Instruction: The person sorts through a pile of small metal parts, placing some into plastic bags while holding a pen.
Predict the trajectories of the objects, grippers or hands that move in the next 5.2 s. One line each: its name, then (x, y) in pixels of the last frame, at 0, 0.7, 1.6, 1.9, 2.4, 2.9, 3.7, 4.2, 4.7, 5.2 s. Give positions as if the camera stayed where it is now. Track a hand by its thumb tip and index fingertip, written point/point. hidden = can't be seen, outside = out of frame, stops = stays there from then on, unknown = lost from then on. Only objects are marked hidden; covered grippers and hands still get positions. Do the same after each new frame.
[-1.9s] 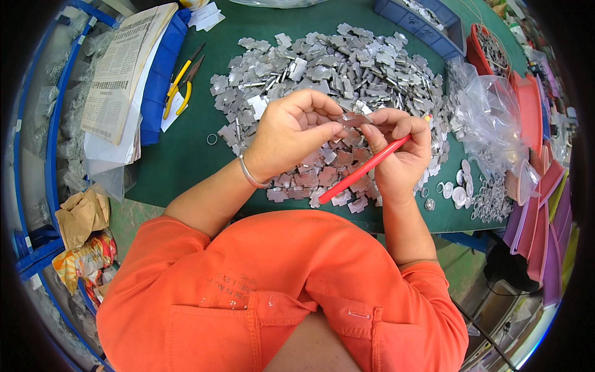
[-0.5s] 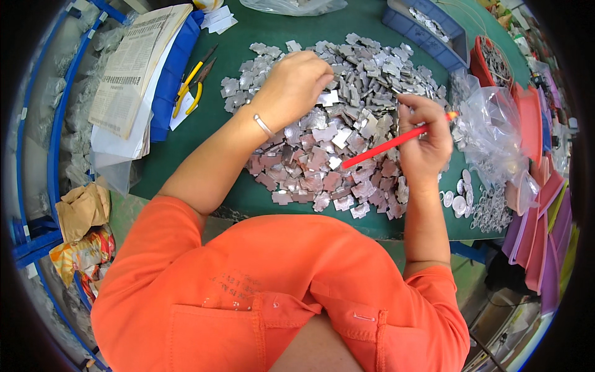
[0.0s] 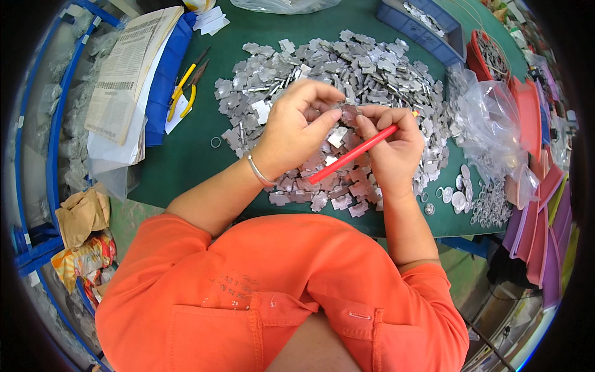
red pen: (361, 150) (370, 169) (402, 162) (456, 135) (460, 120) (372, 155) (371, 170) (373, 164) (379, 167) (497, 125)
small flat metal plate: (348, 113) (350, 116) (361, 128) (462, 96) hidden hidden hidden hidden hidden hidden
left hand: (337, 108)/(340, 92) (333, 106)/(336, 105) (338, 129)/(345, 121) (294, 87)/(303, 82) (303, 76)/(299, 65) (341, 113)/(340, 111) (338, 116)/(340, 117) (339, 117)/(339, 116) (339, 125)/(336, 116) (312, 93)/(307, 84)
right hand: (362, 119)/(378, 127) (360, 134)/(383, 132) (380, 120)/(391, 124) (470, 105)/(476, 125) (473, 103)/(478, 115) (361, 128)/(383, 137) (363, 133)/(388, 135) (363, 134)/(387, 144) (373, 131)/(395, 140) (508, 116)/(510, 126)

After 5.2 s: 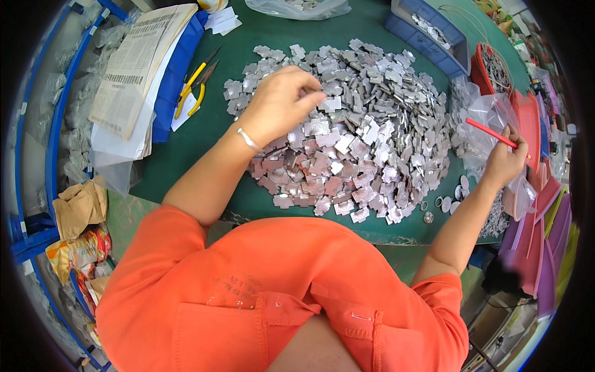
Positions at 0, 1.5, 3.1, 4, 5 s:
red pen: (496, 136) (374, 186) (361, 152) (354, 133) (358, 147)
small flat metal plate: hidden (361, 148) (347, 123) hidden hidden
left hand: (319, 99)/(314, 90) (350, 152)/(350, 136) (339, 119)/(338, 117) (329, 125)/(326, 117) (321, 149)/(321, 132)
right hand: (507, 127)/(509, 137) (369, 159)/(391, 163) (353, 133)/(370, 132) (356, 118)/(369, 118) (355, 138)/(365, 131)

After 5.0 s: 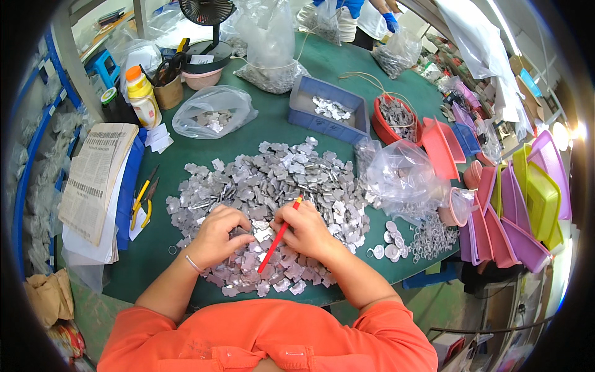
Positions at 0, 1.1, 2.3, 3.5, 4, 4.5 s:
red pen: (280, 234) (364, 125) (338, 252) (377, 242) stops
clear plastic bag of parts: (403, 177) (403, 177) (403, 177) (403, 177) (383, 171) (389, 173)
right hand: (275, 229)/(280, 221) (350, 112)/(341, 128) (319, 238)/(321, 227) (419, 202)/(431, 199) (391, 182)/(393, 175) (434, 200)/(434, 201)

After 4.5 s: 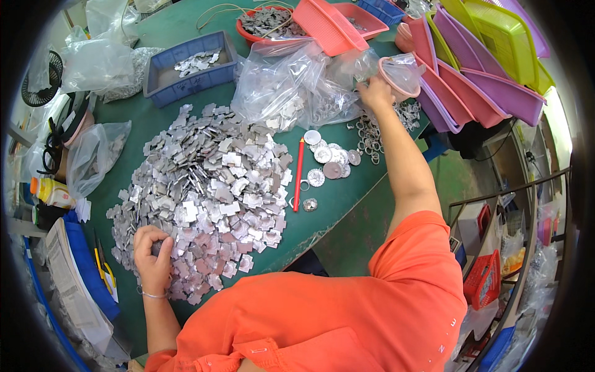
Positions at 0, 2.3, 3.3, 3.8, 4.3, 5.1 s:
handful of metal rings: hidden hidden (393, 90) (372, 91) hidden hidden
right hand: (367, 82)/(369, 83) (358, 92)/(364, 84) (404, 78)/(394, 78) (368, 92)/(370, 94) (374, 92)/(380, 85) (368, 80)/(372, 76)

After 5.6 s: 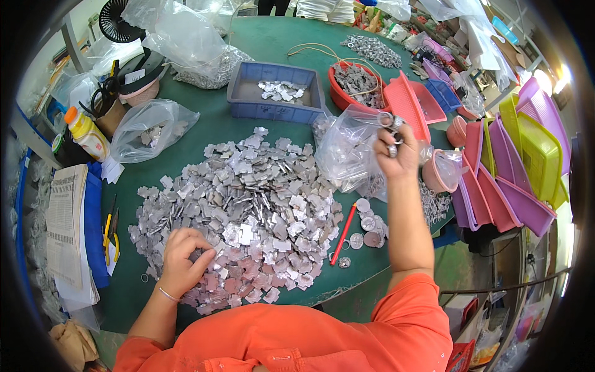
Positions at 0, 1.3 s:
handful of metal rings: (391, 132) (293, 147)
left hand: (210, 254)/(205, 251) (226, 194)/(216, 173)
right hand: (399, 123)/(392, 120) (306, 139)/(295, 131)

